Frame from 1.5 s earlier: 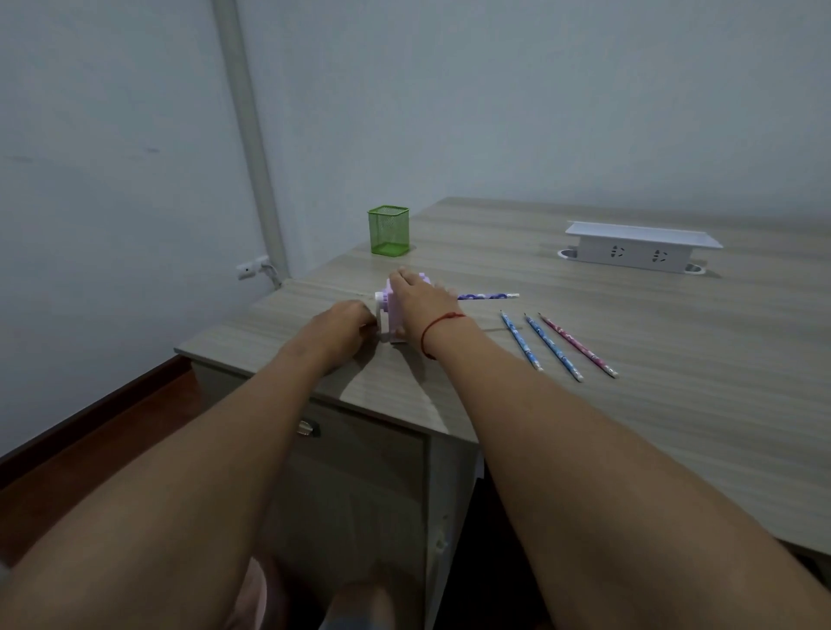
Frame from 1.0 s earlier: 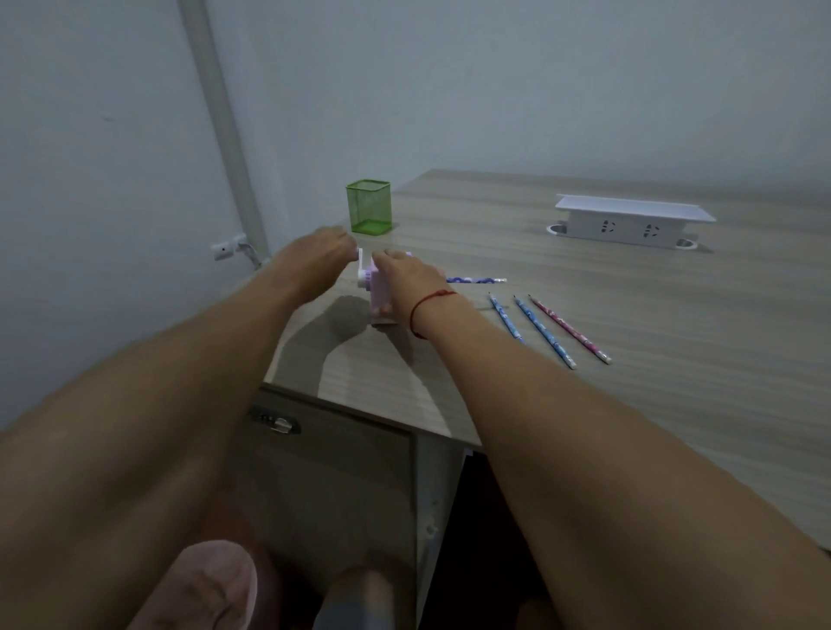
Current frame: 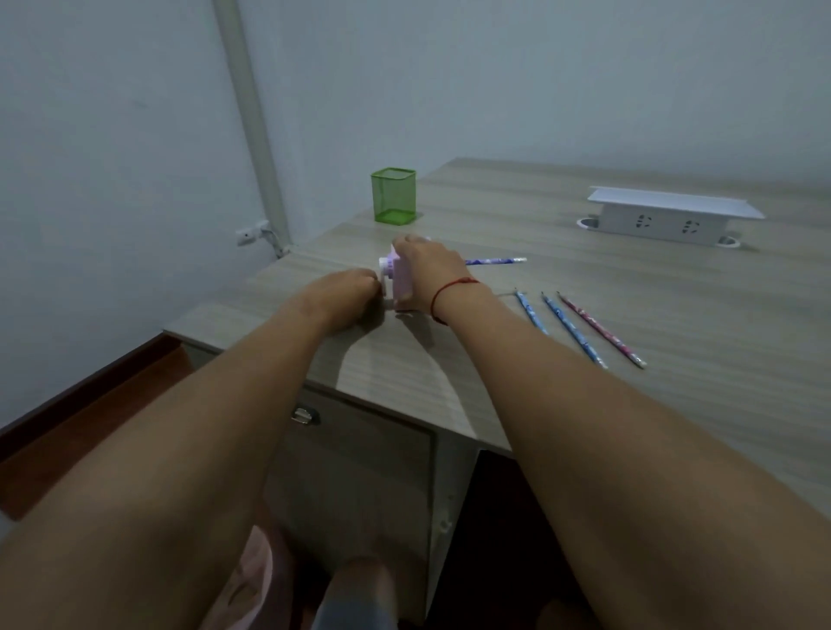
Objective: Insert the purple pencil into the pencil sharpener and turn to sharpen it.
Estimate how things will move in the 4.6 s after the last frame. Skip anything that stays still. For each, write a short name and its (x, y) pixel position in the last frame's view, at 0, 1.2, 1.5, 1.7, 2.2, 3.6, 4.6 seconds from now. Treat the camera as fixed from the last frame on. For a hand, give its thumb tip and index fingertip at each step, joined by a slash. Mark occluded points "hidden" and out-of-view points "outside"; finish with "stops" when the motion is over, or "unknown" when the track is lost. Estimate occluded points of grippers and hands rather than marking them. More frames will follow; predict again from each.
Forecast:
left hand: (368, 309)/(375, 303) (372, 301)/(371, 292) (369, 260)/(372, 261) (367, 223)/(376, 226) (373, 287)/(371, 286) (374, 290)/(372, 285) (370, 286)/(371, 280)
right hand: (394, 301)/(397, 258) (390, 302)/(394, 248) (397, 293)/(396, 254) (395, 291)/(400, 255) (393, 286)/(394, 259) (402, 274)/(399, 243) (403, 263)/(398, 239)

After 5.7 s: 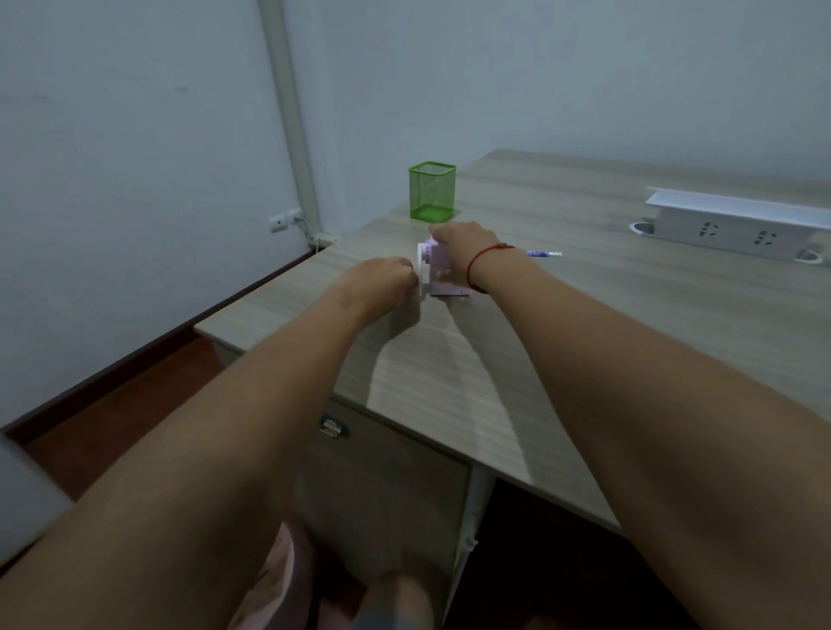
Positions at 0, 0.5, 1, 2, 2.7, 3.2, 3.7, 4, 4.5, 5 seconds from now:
purple patterned pencil: (534, 255) (534, 255) (534, 255) (534, 255) (534, 255) (534, 255) (534, 255) (534, 255) (512, 243) (516, 268)
left hand: (406, 289)/(404, 288) (405, 229)/(409, 233) (412, 274)/(406, 271) (412, 218)/(407, 223) (411, 283)/(407, 279) (410, 251)/(408, 251) (401, 246)/(403, 248) (414, 274)/(410, 271) (413, 279)/(407, 276) (446, 229)/(441, 257)
right hand: (444, 264)/(442, 248) (449, 260)/(441, 235) (446, 261)/(439, 239) (449, 255)/(439, 234) (449, 261)/(435, 234) (456, 252)/(437, 225) (447, 233)/(442, 226) (452, 250)/(435, 224) (491, 259)/(483, 241) (488, 266)/(472, 262)

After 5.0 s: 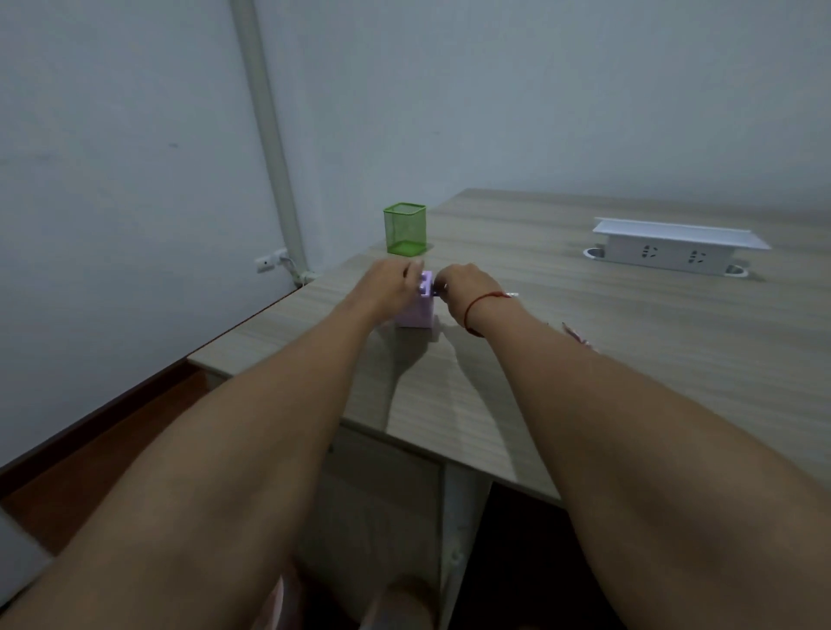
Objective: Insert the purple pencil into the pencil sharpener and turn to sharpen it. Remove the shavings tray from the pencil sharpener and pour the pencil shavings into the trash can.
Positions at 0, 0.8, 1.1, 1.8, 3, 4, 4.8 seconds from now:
lilac hand-crank pencil sharpener: (415, 300) (431, 307) (431, 309) (447, 320) (441, 314) (449, 316) (449, 316)
pink shavings tray: hidden hidden hidden hidden (453, 338) (490, 263) (36, 417)
purple patterned pencil: (471, 291) (494, 299) (533, 298) (588, 363) (593, 359) (593, 359) hidden
left hand: (413, 261)/(411, 286) (430, 258)/(421, 279) (434, 265)/(427, 285) (448, 273)/(452, 292) (428, 275)/(426, 291) (466, 250)/(457, 264) (17, 428)/(33, 428)
right hand: (451, 291)/(439, 289) (479, 293)/(468, 298) (535, 295)/(523, 298) (583, 330)/(582, 320) (444, 347)/(458, 332) (491, 284)/(501, 274) (27, 434)/(31, 437)

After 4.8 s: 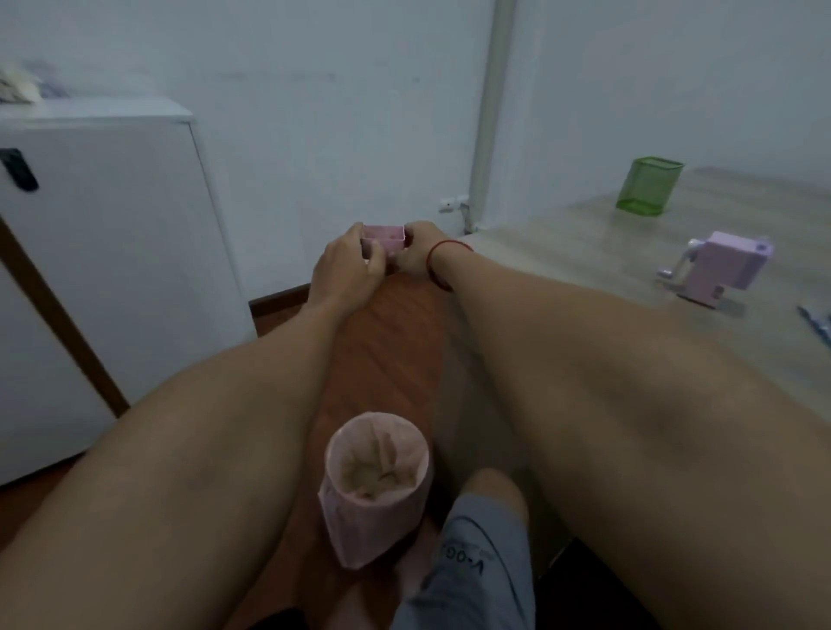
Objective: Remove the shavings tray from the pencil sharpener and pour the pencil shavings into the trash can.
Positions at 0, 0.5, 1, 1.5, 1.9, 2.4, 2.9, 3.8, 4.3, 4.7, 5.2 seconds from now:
pink shavings tray: (383, 240) (374, 357) (378, 418) (374, 424) (375, 420) (376, 415) (374, 413) (372, 412) (374, 412) (370, 406) (380, 278)
left hand: (374, 243)/(374, 249) (367, 361)/(367, 364) (369, 410)/(371, 422) (368, 404)/(352, 424) (371, 405)/(372, 413) (371, 400)/(367, 415) (368, 398)/(364, 417) (365, 396)/(360, 418) (368, 399)/(373, 410) (357, 407)/(366, 405) (354, 268)/(366, 275)
right hand: (379, 249)/(376, 254) (367, 360)/(363, 360) (377, 410)/(381, 426) (373, 406)/(391, 429) (380, 418)/(382, 431) (377, 400)/(379, 418) (374, 394)/(378, 414) (373, 393)/(376, 414) (377, 395)/(377, 418) (360, 416)/(367, 406) (376, 294)/(387, 273)

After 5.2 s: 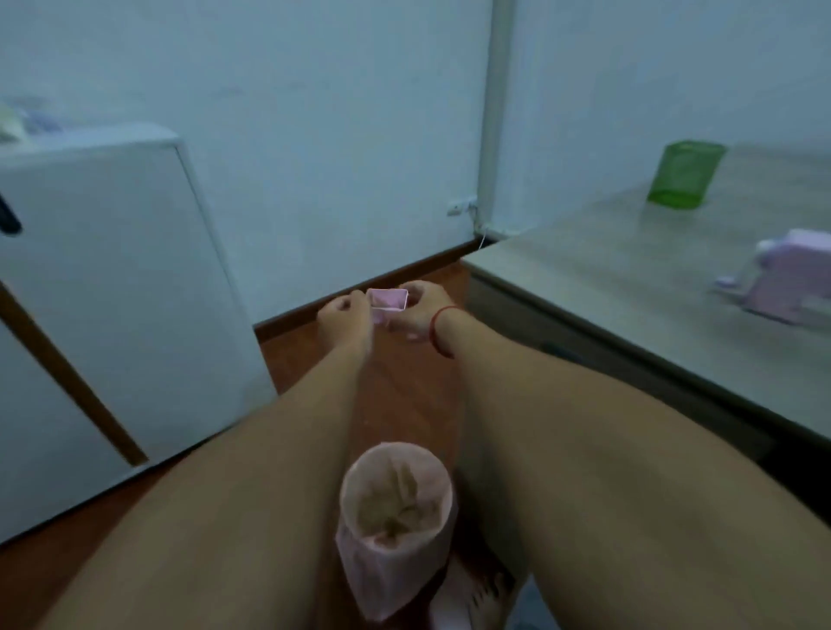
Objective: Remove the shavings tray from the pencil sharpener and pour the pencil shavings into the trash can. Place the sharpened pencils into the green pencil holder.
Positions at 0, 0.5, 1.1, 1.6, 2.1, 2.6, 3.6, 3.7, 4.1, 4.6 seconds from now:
lilac hand-crank pencil sharpener: (792, 274) (814, 274) outside (805, 267) (727, 261) (705, 255) stops
pink shavings tray: (387, 305) (755, 212) outside outside hidden hidden hidden hidden hidden hidden
blue patterned pencil: hidden hidden hidden hidden outside outside outside outside (819, 81) (707, 90)
blue patterned pencil: hidden hidden hidden outside outside outside outside outside outside (768, 80)
left hand: (356, 296)/(371, 303) (707, 185)/(734, 205) outside outside/(821, 231) (780, 238)/(733, 229) (810, 223)/(747, 181) outside outside (810, 92)/(799, 94) (707, 91)/(700, 91)
right hand: (384, 325)/(395, 297) (738, 249)/(746, 206) outside outside (706, 296)/(713, 282) outside outside outside outside (758, 87)/(765, 81)

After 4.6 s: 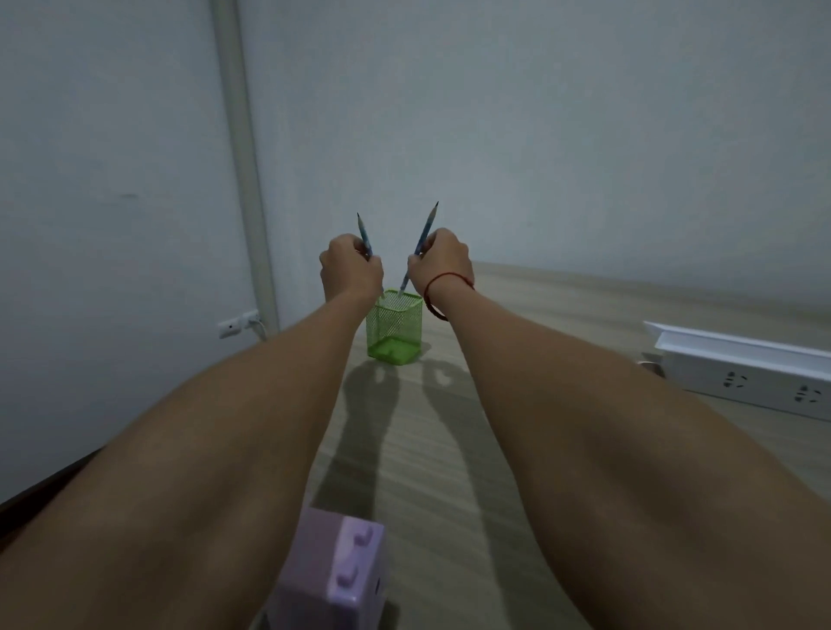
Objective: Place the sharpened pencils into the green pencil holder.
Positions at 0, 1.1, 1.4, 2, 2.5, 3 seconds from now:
purple patterned pencil: outside outside outside (680, 622) (500, 303) (366, 217)
blue patterned pencil: (370, 256) (396, 323) stops
blue patterned pencil: (418, 251) (400, 317) stops
pink patterned pencil: outside outside outside outside (625, 313) (436, 224)
left hand: (373, 256)/(368, 253) (613, 406)/(542, 380) (767, 619)/(668, 564) (710, 604)/(662, 566) (516, 300)/(492, 302) (373, 209)/(362, 206)
right hand: (415, 253)/(422, 246) (700, 404)/(701, 378) outside outside (617, 346)/(624, 315) (426, 234)/(437, 227)

